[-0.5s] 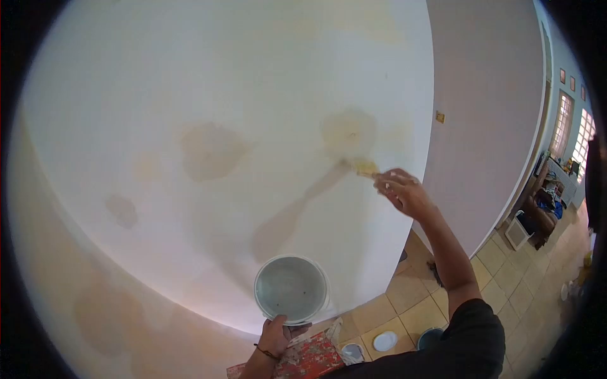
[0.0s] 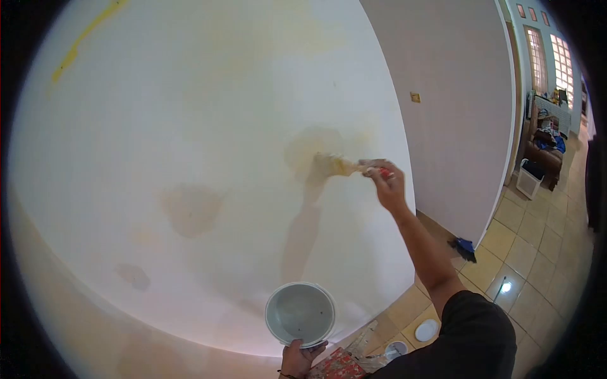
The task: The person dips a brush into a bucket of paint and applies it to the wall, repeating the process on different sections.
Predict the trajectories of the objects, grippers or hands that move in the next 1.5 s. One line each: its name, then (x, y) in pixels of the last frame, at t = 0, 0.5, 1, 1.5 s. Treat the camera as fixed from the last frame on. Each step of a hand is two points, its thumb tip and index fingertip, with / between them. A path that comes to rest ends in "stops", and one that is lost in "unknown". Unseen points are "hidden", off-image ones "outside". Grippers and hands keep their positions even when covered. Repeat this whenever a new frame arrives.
paintbrush with red-tipped handle: (351, 168) (314, 199) (364, 111) (307, 161)
right hand: (370, 169)/(366, 166) (325, 213)/(327, 208) (381, 111)/(378, 109) (318, 183)/(316, 171)

